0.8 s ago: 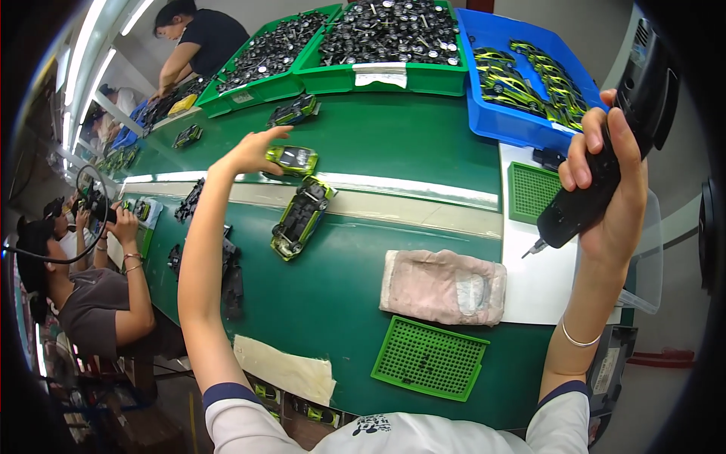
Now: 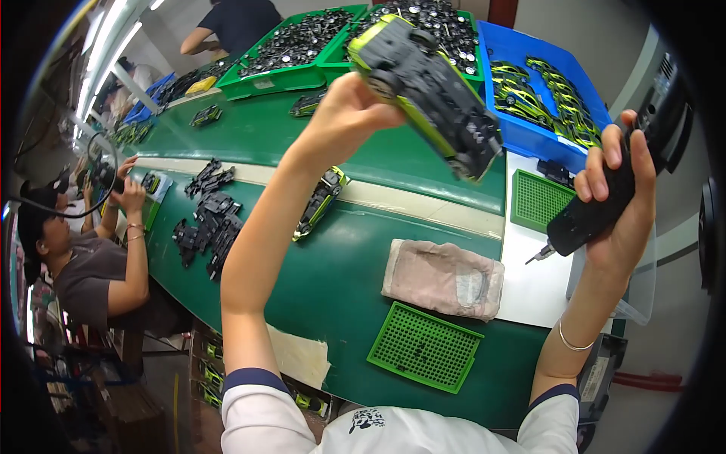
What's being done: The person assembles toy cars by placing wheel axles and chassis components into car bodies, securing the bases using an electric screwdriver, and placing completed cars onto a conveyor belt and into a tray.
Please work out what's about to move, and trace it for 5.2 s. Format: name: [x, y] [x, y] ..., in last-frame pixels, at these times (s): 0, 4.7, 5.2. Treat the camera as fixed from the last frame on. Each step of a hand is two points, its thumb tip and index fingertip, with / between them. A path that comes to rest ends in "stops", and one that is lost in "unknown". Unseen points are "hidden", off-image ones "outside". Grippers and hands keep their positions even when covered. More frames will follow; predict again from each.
lime green toy car: [427, 96] [285, 320] [276, 376]
left hand: [402, 120]/[414, 88] [294, 342]/[254, 294] [294, 373]/[260, 366]

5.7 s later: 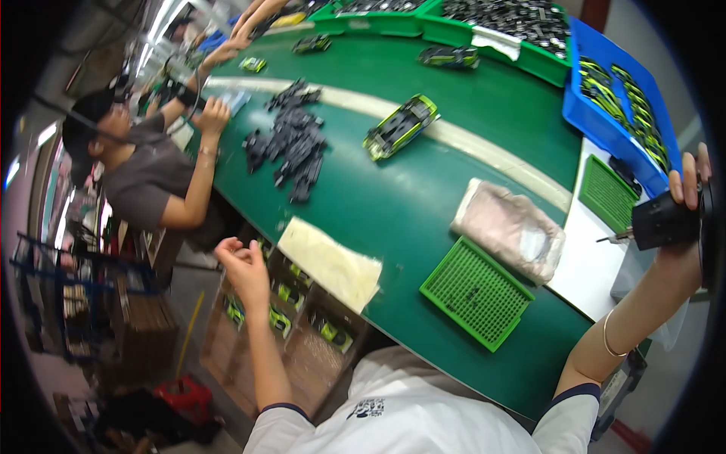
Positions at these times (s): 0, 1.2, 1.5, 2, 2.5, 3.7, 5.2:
black electric screwdriver: [669, 221] [688, 193] [651, 240] [583, 243] [580, 239] [510, 115] [532, 193]
lime green toy car: [449, 57] [512, 218] [516, 224] [508, 221] [499, 211] [481, 208] [468, 197]
left hand: [263, 240]/[247, 236] [481, 235]/[500, 215] [492, 240]/[505, 221] [494, 239]/[512, 208] [466, 224]/[473, 191] [468, 228]/[463, 203] [470, 226]/[470, 198]

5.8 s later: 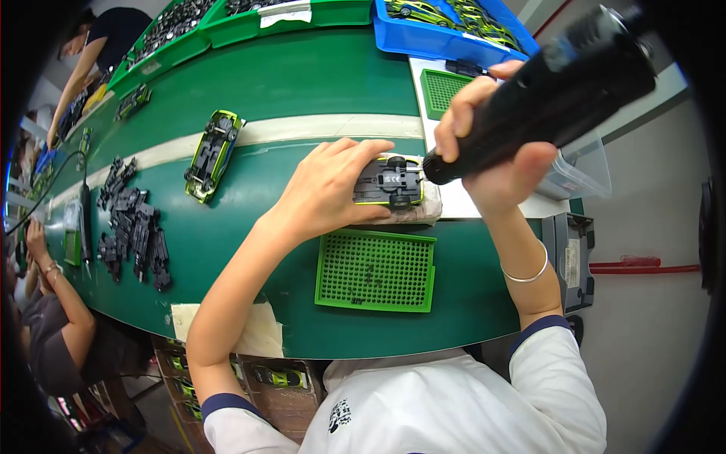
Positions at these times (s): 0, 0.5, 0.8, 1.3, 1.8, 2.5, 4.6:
black electric screwdriver: [542, 100] [513, 85] [523, 86] [593, 74] [566, 56] [554, 46] [557, 63]
lime green toy car: [377, 182] [374, 184] [374, 181] [392, 176] [145, 101] [153, 90] [153, 90]
lime green toy car: [133, 102] [133, 102] [133, 102] [133, 102] [208, 81] [365, 77] [242, 325]
left hand: [377, 210]/[388, 145] [377, 210]/[374, 153] [375, 211]/[377, 144] [371, 212]/[357, 143] [150, 115]/[152, 87] [339, 90]/[350, 46] [217, 324]/[209, 336]
right hand: [562, 159]/[484, 62] [527, 137]/[449, 65] [542, 149]/[455, 63] [673, 115]/[647, 80] unknown

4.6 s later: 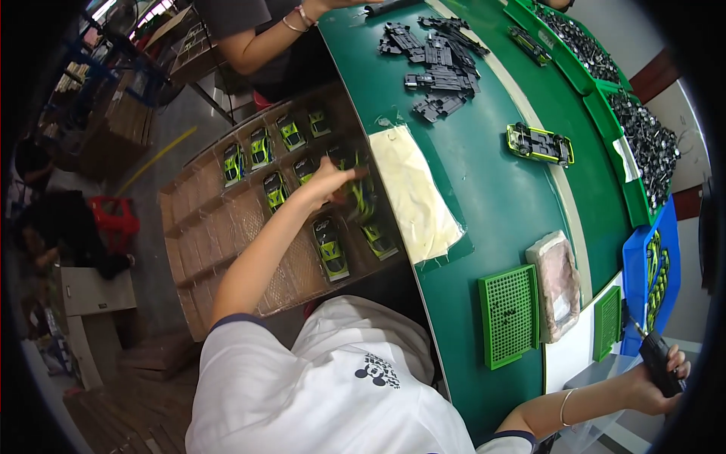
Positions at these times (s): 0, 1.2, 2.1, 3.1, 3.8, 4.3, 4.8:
black electric screwdriver: [658, 361] [646, 392] [642, 382] [597, 404] [582, 411] stops
lime green toy car body: [539, 145] [563, 202] [561, 281] stops
black chassis plate: hidden hidden [455, 97] [542, 185] [530, 192] [521, 167] [517, 186]
axle with two black wheels: [560, 150] [581, 218] [573, 305] stops
left hand: [366, 170]/[331, 160] [543, 210]/[571, 177] [455, 109]/[456, 83] [550, 169]/[556, 133] [503, 201]/[541, 196] [500, 172]/[527, 153] [499, 179]/[520, 168]

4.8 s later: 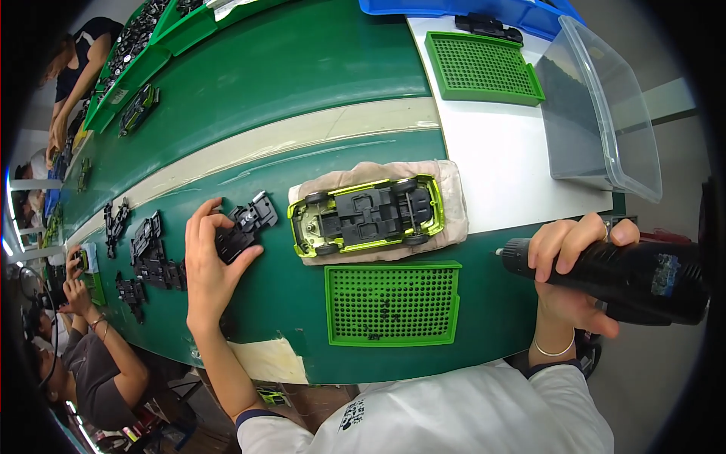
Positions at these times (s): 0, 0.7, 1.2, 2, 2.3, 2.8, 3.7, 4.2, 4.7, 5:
black electric screwdriver: [607, 272] [608, 265] [612, 309] [500, 397] stops
black chassis plate: [244, 227] [357, 216] [310, 186] [254, 169] [249, 181] [249, 181] [249, 181] [252, 167] [248, 149] [265, 156]
axle with two black wheels: [411, 212] [411, 212] [411, 212] [411, 212] [410, 207] [408, 345] [425, 275] [408, 203] stops
left hand: [238, 245]/[221, 226] [331, 260]/[318, 216] [304, 217]/[279, 183] [254, 179]/[240, 163] [274, 201]/[258, 181] [400, 314]/[393, 306] [325, 255]/[279, 195] [250, 195]/[231, 176] [248, 198]/[230, 171] [260, 202]/[244, 170]
right hand: [593, 367]/[621, 232] [609, 353]/[615, 220] [646, 302]/[577, 320] [432, 186]/[429, 161] [427, 183]/[427, 168] [410, 319]/[413, 304] [431, 236]/[437, 218] [416, 174]/[421, 163] [420, 177]/[422, 167] [438, 190]/[438, 163]

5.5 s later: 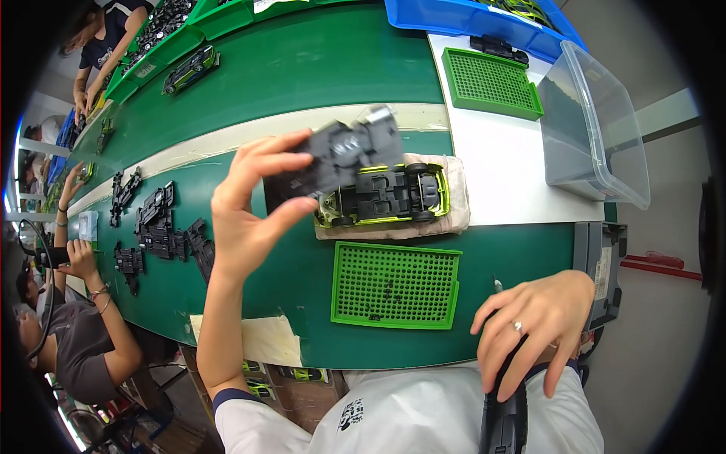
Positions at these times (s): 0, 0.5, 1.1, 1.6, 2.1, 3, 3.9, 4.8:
black electric screwdriver: [505, 380] [536, 369] [601, 304] [569, 348] [507, 374] [507, 374] [507, 374] [603, 251]
black chassis plate: [336, 160] [382, 195] [384, 196] [381, 197] [378, 194] stops
left hand: [312, 203]/[305, 160] [355, 228]/[367, 189] [353, 235]/[374, 193] [347, 234]/[341, 162] [338, 267]/[330, 215] [342, 271]/[278, 237] [335, 228]/[317, 193] [344, 223]/[327, 204]
right hand: [542, 399]/[503, 394] [539, 386]/[515, 398] [596, 307]/[582, 298] [568, 371]/[555, 378] [450, 235]/[425, 215] [404, 140]/[396, 178] [495, 355]/[470, 299] [623, 303]/[591, 222]

